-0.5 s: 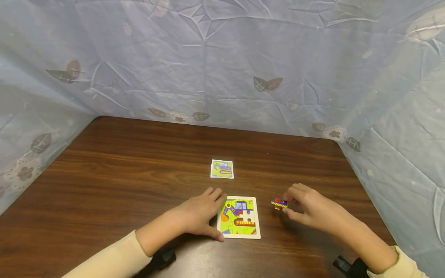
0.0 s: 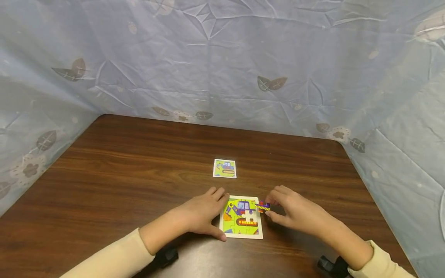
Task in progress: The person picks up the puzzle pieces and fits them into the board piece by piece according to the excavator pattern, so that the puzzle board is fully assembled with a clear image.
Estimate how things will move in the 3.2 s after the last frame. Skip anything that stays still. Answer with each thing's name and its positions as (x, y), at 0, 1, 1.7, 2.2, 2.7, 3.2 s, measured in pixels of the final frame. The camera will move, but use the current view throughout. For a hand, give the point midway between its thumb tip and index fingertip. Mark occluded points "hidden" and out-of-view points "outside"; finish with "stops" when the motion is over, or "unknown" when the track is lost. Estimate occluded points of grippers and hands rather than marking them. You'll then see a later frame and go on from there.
red and purple jigsaw piece with yellow-black stripe: (263, 207) (250, 215) stops
right hand: (267, 209) (253, 220) (253, 222) (250, 219) (250, 219) (249, 225)

